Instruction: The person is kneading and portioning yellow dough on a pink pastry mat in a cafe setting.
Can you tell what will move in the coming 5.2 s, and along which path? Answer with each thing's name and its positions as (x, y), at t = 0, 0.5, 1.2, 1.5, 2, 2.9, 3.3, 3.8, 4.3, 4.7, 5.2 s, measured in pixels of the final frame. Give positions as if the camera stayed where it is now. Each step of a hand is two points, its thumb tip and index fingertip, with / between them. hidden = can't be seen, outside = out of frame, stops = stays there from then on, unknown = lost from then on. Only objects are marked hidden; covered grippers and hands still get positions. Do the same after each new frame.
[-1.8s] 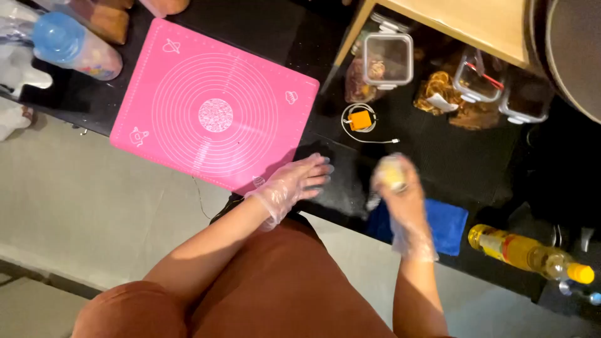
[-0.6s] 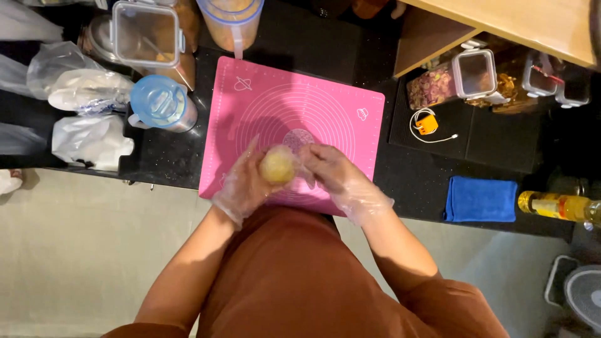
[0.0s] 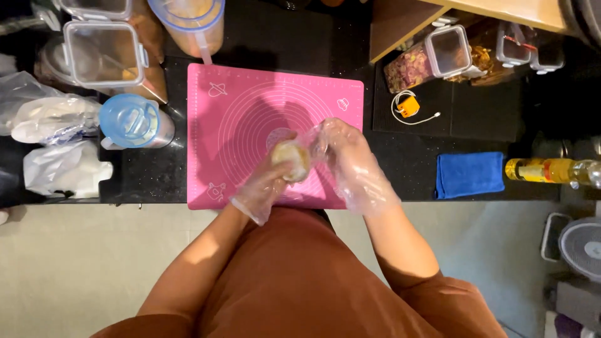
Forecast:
yellow dough: (290, 161) (273, 163) (252, 147) (269, 143) (286, 148) (275, 150) (279, 152) (275, 155) (287, 164) (286, 154) (287, 159)
clear plastic wrap: (293, 158) (276, 160) (252, 151) (266, 143) (288, 138) (297, 138) (293, 137) (293, 145) (288, 152) (287, 149) (289, 145)
torn strip of clear plastic film: hidden hidden (343, 136) (375, 122) hidden hidden hidden hidden hidden hidden hidden
left hand: (296, 163)/(297, 135) (248, 131)/(286, 142) (234, 124)/(260, 127) (248, 139)/(267, 129) (293, 153)/(278, 130) (290, 160)/(277, 133) (296, 160)/(276, 131) (296, 165)/(271, 133) (282, 157)/(284, 146) (295, 158)/(284, 140) (284, 144)/(281, 147)
right hand: (325, 126)/(321, 136) (323, 139)/(304, 151) (384, 117)/(388, 113) (332, 138)/(356, 111) (302, 151)/(299, 135) (332, 131)/(327, 124) (311, 141)/(306, 145) (303, 143)/(297, 143) (301, 145)/(286, 152) (291, 146)/(292, 159) (296, 153)/(301, 165)

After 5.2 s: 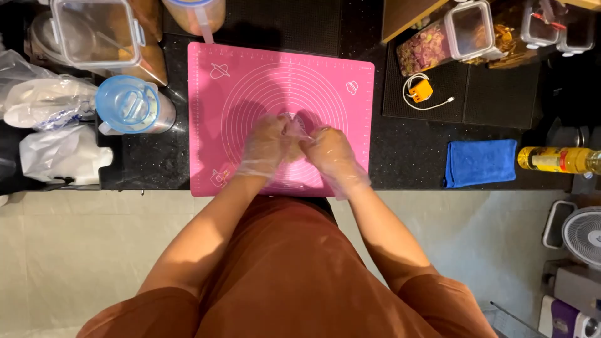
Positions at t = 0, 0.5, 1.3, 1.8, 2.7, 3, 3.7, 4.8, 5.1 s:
yellow dough: (293, 146) (289, 147) (281, 146) (275, 151) (291, 145) (294, 154) (276, 143) (275, 104) (315, 119)
clear plastic wrap: (295, 131) (290, 141) (282, 139) (274, 140) (291, 130) (301, 134) (313, 136) (341, 189) (374, 248)
torn strip of clear plastic film: hidden hidden hidden hidden hidden hidden hidden (358, 128) (356, 166)
left hand: (290, 130)/(287, 133) (284, 127)/(287, 128) (269, 131)/(276, 126) (267, 135)/(268, 126) (283, 123)/(285, 124) (292, 123)/(303, 129) (280, 129)/(278, 133) (294, 77)/(288, 72) (358, 145)/(380, 138)
right hand: (303, 141)/(307, 154) (300, 142)/(298, 138) (292, 134)/(278, 135) (285, 135)/(280, 138) (300, 145)/(295, 132) (296, 129)/(293, 124) (331, 124)/(332, 116) (349, 196)/(350, 185) (376, 252)/(369, 244)

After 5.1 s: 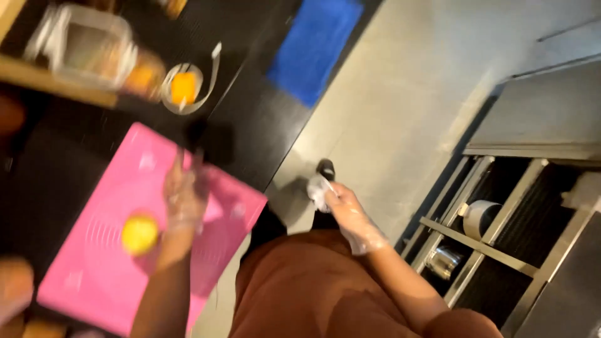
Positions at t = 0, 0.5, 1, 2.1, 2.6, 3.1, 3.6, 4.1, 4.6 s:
clear plastic wrap: (319, 192) (385, 156) (568, 70) outside outside hidden hidden hidden hidden
torn strip of clear plastic film: (228, 180) (298, 168) (523, 76) outside outside hidden hidden hidden hidden
left hand: (200, 178)/(198, 153) (289, 144)/(292, 147) (479, 82)/(484, 85) (532, 77)/(518, 78) outside/(589, 104) (520, 213)/(498, 220) (529, 211)/(511, 215) unknown
right hand: (323, 191)/(314, 193) (396, 155)/(389, 146) (554, 78)/(569, 62) outside outside outside (599, 38)/outside (437, 167)/(428, 161) (308, 286)/(304, 271)

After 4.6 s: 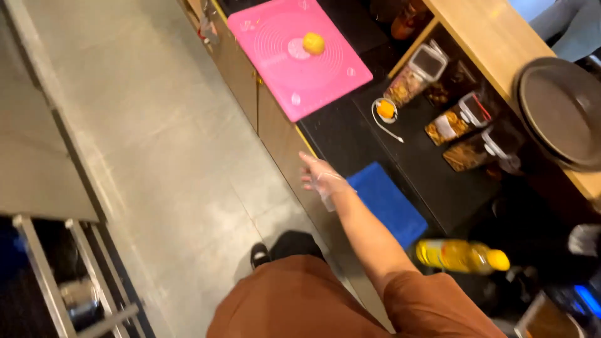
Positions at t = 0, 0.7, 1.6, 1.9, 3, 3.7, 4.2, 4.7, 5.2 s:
yellow dough: (314, 43) (276, 58) (255, 45) (250, 55) (264, 43) (272, 43) (265, 40) (277, 41) (271, 42)
left hand: (189, 308)/(187, 308) (239, 64)/(241, 66) (247, 71)/(254, 72) (240, 81)/(248, 80) (271, 36)/(265, 60) (277, 35)/(272, 50) (271, 38)/(261, 57) (277, 53)/(275, 68) (273, 51)/(274, 69)
right hand: (302, 158)/(303, 162) (274, 71)/(280, 73) (262, 69)/(263, 62) (262, 73)/(262, 64) (265, 70)/(266, 62) (265, 76)/(271, 69) (267, 65)/(261, 59) (288, 68)/(283, 71) (275, 78)/(278, 75)

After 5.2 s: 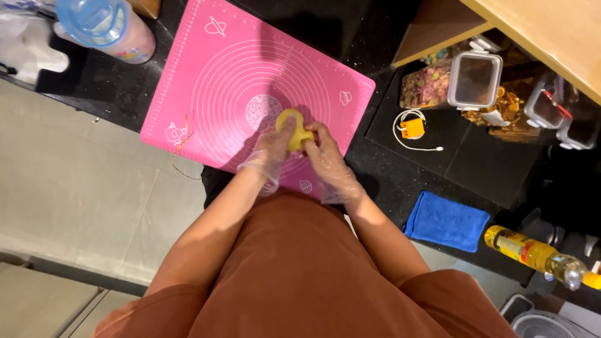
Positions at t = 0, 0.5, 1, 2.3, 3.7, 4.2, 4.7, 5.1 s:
yellow dough: (294, 130) (295, 142) (295, 151) (57, 171) (299, 128) (280, 128) (281, 137) (291, 127)
left hand: (293, 119)/(300, 132) (301, 138)/(303, 143) (283, 162)/(288, 172) (98, 201)/(91, 195) (295, 127)/(293, 120) (272, 144)/(276, 140) (277, 141)/(281, 126) (290, 133)/(286, 119)
right hand: (306, 140)/(304, 129) (300, 128)/(295, 126) (326, 114)/(319, 108) (381, 93)/(376, 84) (297, 127)/(302, 110) (287, 118)/(288, 110) (285, 111)/(285, 111) (290, 135)/(286, 108)

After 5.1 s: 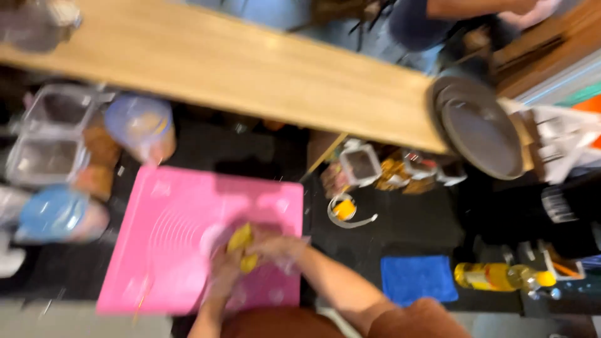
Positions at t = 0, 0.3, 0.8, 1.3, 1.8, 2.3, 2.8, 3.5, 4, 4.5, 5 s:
yellow dough: (243, 246) (236, 234) (243, 246) (246, 245) (238, 243) (249, 259) (231, 253) (245, 244) (240, 261) (221, 255) (217, 253)
left hand: (244, 252)/(238, 241) (230, 239)/(228, 230) (233, 234)/(230, 223) (228, 221)/(233, 219) (238, 246)/(233, 233) (236, 239)/(241, 245) (217, 237)/(223, 244) (216, 240)/(224, 246) (232, 244)/(231, 240) (206, 222)/(207, 242) (188, 218)/(199, 237)
right hand: (241, 253)/(234, 231) (236, 240)/(233, 224) (245, 246)/(239, 234) (260, 258)/(249, 236) (248, 249)/(246, 239) (240, 267)/(239, 251) (232, 243)/(232, 236) (261, 250)/(252, 235) (240, 243)/(237, 239) (221, 262)/(219, 257) (239, 270)/(233, 265)

